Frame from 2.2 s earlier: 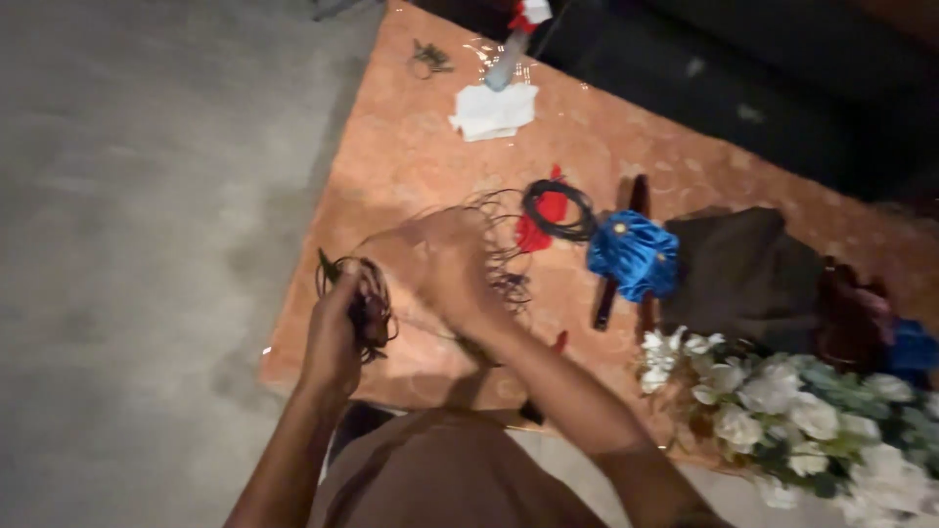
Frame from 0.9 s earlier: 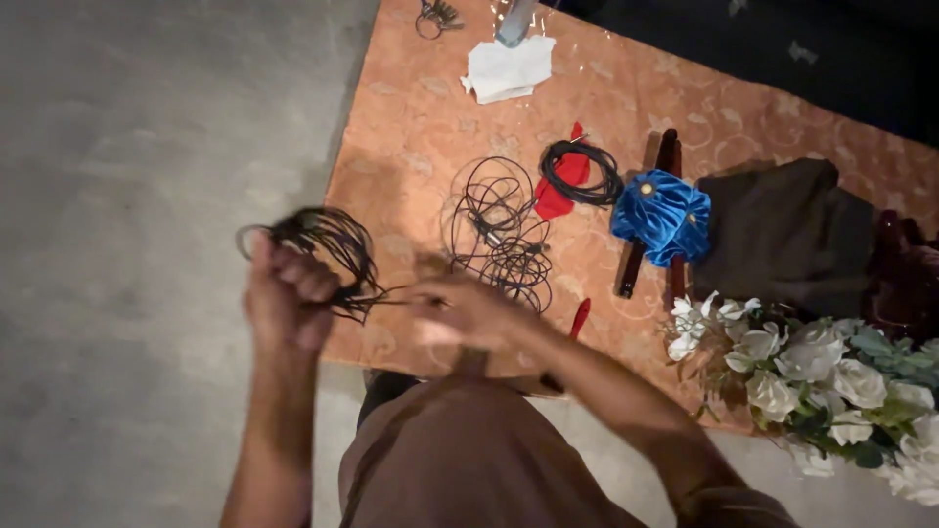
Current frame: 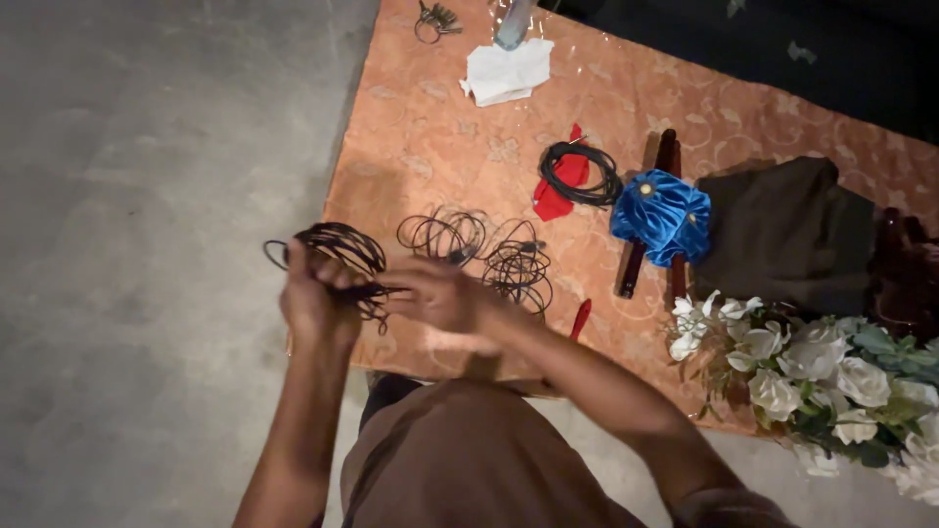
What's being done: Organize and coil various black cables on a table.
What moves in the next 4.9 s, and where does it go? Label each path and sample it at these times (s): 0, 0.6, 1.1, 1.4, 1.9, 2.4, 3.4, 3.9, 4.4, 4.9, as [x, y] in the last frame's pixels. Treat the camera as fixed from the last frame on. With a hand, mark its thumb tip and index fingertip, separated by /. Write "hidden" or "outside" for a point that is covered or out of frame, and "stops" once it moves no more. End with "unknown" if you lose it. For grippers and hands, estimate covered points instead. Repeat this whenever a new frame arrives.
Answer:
long black microphone cable: [349, 261] [306, 249] [412, 235] [296, 242] [359, 217] [354, 221] [321, 214] [333, 213] [316, 213] [311, 222]
left hand: [292, 239]/[315, 260] [250, 223]/[260, 272] [409, 197]/[411, 212] [286, 219]/[295, 233] [341, 190]/[351, 204] [335, 192]/[344, 208] [287, 196]/[302, 214] [303, 193]/[319, 212] [277, 198]/[294, 217] [269, 204]/[285, 222]
right hand: [390, 309]/[379, 284] [517, 178]/[525, 177] [445, 236]/[438, 215] [505, 252]/[501, 246] [561, 264]/[562, 259] [415, 245]/[399, 242] [538, 232]/[538, 226] [513, 224]/[509, 220] [466, 241]/[460, 243] [477, 239]/[477, 241]

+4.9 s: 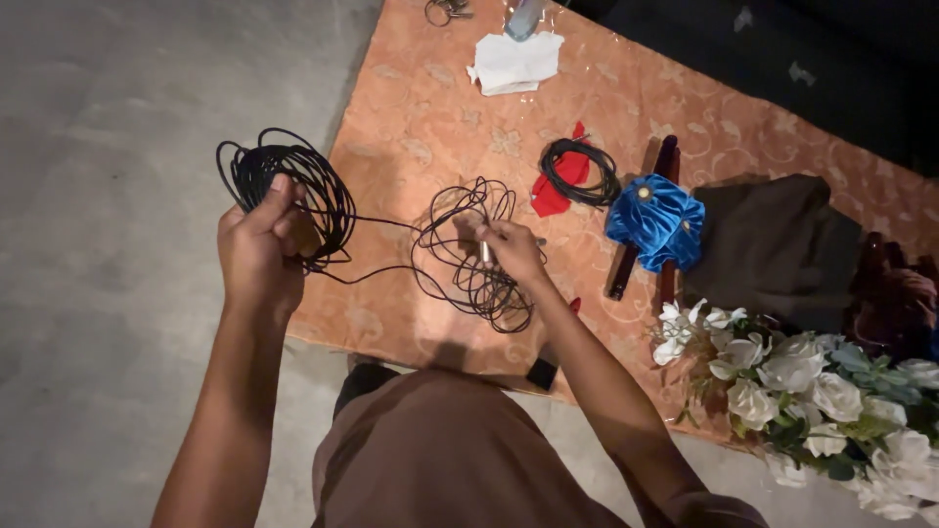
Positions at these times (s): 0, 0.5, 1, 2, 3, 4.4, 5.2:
long black microphone cable: [315, 198] [341, 192] [308, 185] [292, 193] [245, 235] [322, 215] [361, 217]
left hand: [279, 174]/[294, 194] [311, 170]/[321, 193] [272, 163]/[286, 185] [249, 164]/[266, 186] [190, 205]/[209, 217] [286, 197]/[303, 215] [286, 178]/[320, 215]
right hand: [480, 229]/[479, 231] [430, 189]/[413, 173] [427, 276]/[422, 258] [648, 280]/[650, 273] [623, 199]/[619, 193] [374, 258]/[364, 237] [381, 274]/[369, 254]

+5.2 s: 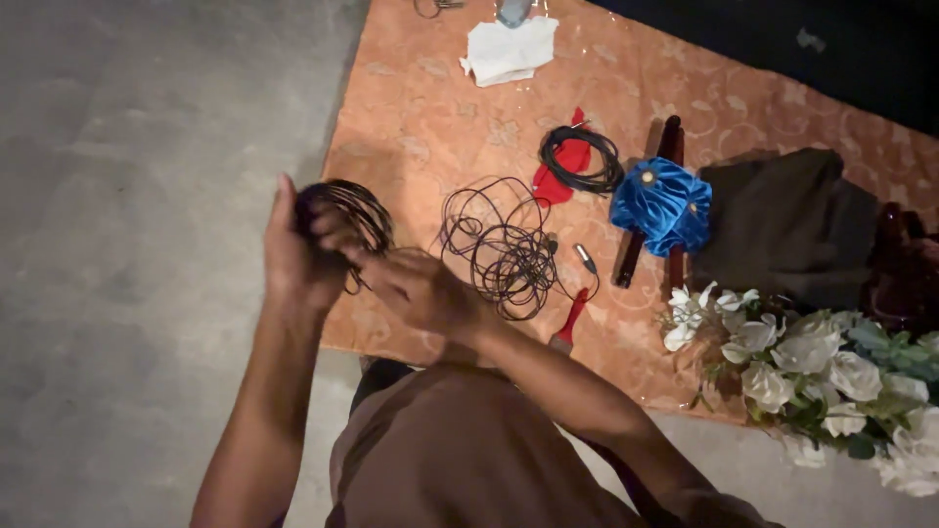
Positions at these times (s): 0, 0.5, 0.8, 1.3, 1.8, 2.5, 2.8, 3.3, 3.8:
long black microphone cable: [355, 220] [300, 220] [391, 252] [276, 201] [382, 242] [263, 197] [305, 215] [413, 216] [319, 205]
left hand: [277, 183]/[314, 220] [200, 189]/[245, 230] [373, 196]/[383, 240] [177, 180]/[215, 216] [373, 200]/[360, 242] [158, 172]/[186, 219] [250, 176]/[258, 221] [423, 200]/[418, 205] [304, 174]/[304, 198]
right hand: [378, 277]/[365, 257] [502, 226]/[505, 223] [441, 182]/[436, 183] [520, 272]/[518, 270] [490, 176]/[486, 175] [560, 241]/[559, 235] [559, 217]/[557, 213] [455, 232]/[459, 218] [555, 219]/[551, 217]

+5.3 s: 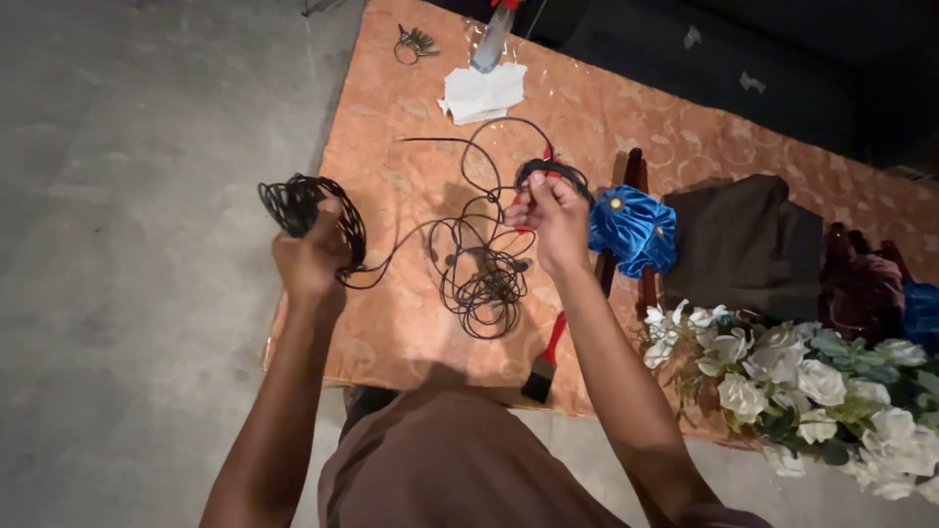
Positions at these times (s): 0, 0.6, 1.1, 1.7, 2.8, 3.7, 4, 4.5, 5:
long black microphone cable: [335, 223] [414, 241] [426, 245] [428, 253] [422, 258] [367, 283] [347, 300] [342, 307] [444, 279]
left hand: [333, 203]/[330, 214] [439, 256]/[432, 244] [454, 262]/[448, 250] [450, 268]/[449, 265] [444, 275]/[440, 276] [362, 280]/[368, 274] [294, 299]/[305, 319] [313, 307]/[281, 323] [455, 260]/[450, 242]
right hand: [539, 176]/[528, 191] [532, 163]/[517, 174] [531, 159]/[515, 172] [540, 160]/[526, 168] [461, 269]/[436, 247] [673, 147]/[664, 144] [718, 139]/[714, 131] [699, 133]/[691, 128] [656, 127]/[645, 122]

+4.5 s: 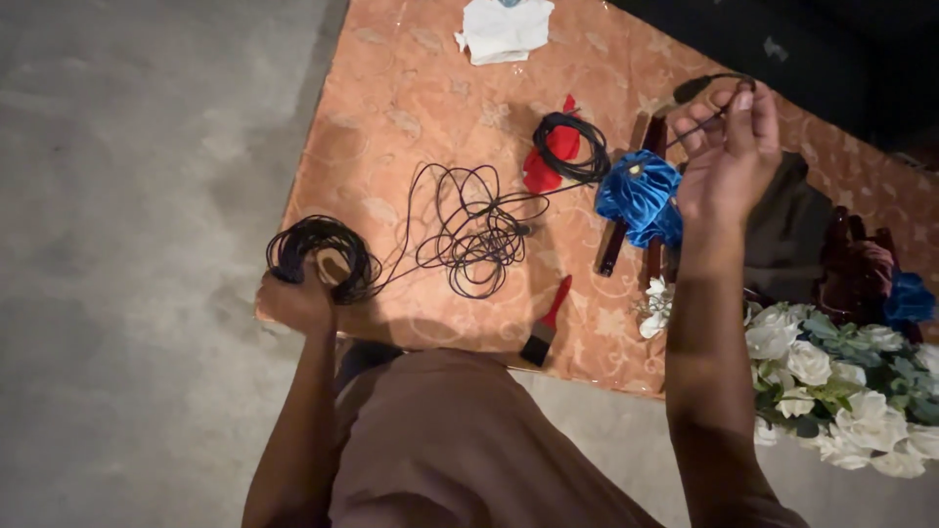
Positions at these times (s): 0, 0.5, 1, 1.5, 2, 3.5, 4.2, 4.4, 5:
long black microphone cable: [340, 261] [451, 239] [446, 246] [443, 242] [447, 233] [432, 243] [424, 245] [429, 258] [432, 255]
left hand: [308, 256]/[273, 272] [462, 218]/[458, 199] [461, 210]/[454, 210] [460, 201]/[459, 207] [441, 188]/[451, 180] [448, 206]/[439, 187] [423, 152]/[412, 153] [429, 161]/[421, 153] [357, 183]/[329, 132]
right hand: [747, 96]/[739, 90] [705, 86]/[693, 79] [536, 160]/[528, 153] [465, 224]/[470, 209] [504, 208]/[502, 197] [457, 202]/[453, 172] [542, 190]/[536, 197] [548, 182]/[542, 184] [698, 99]/[686, 95]

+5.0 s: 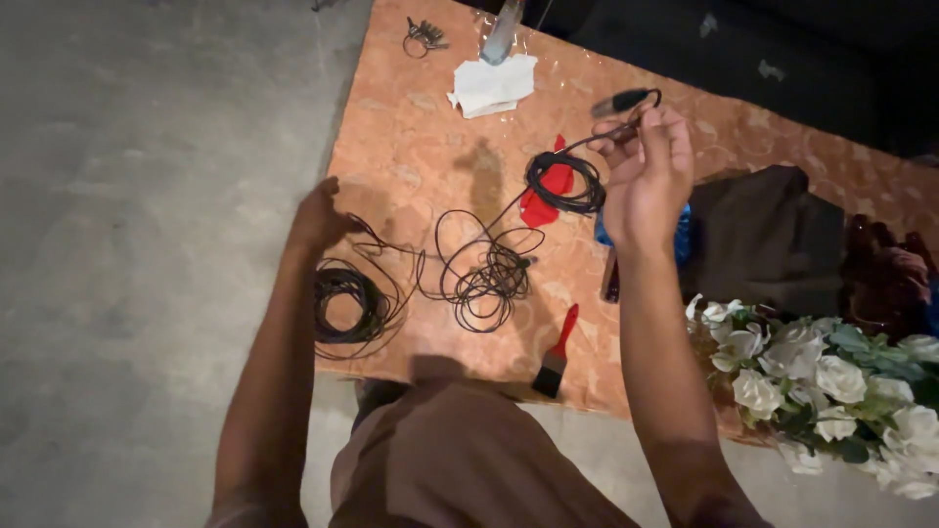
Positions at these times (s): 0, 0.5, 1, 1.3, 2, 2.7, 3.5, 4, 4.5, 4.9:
long black microphone cable: [433, 282] [434, 278] [417, 267] [420, 265] [418, 273] [414, 266] [430, 274] [445, 275] [447, 275] [435, 269]
left hand: [365, 224]/[338, 180] [427, 273]/[414, 272] [449, 257]/[452, 248] [452, 267]/[454, 266] [441, 267]/[437, 272] [408, 206]/[415, 187] [342, 292]/[313, 283] [456, 253]/[444, 253] [452, 242]/[457, 243] [489, 284]/[495, 273]
right hand: [654, 111]/[644, 110] [613, 135]/[604, 134] [477, 220]/[478, 223] [480, 219]/[484, 216] [451, 264]/[451, 273] [446, 224]/[478, 141] [748, 165]/[739, 155] [849, 117]/[827, 113] [569, 205]/[558, 203] [471, 241]/[461, 250]

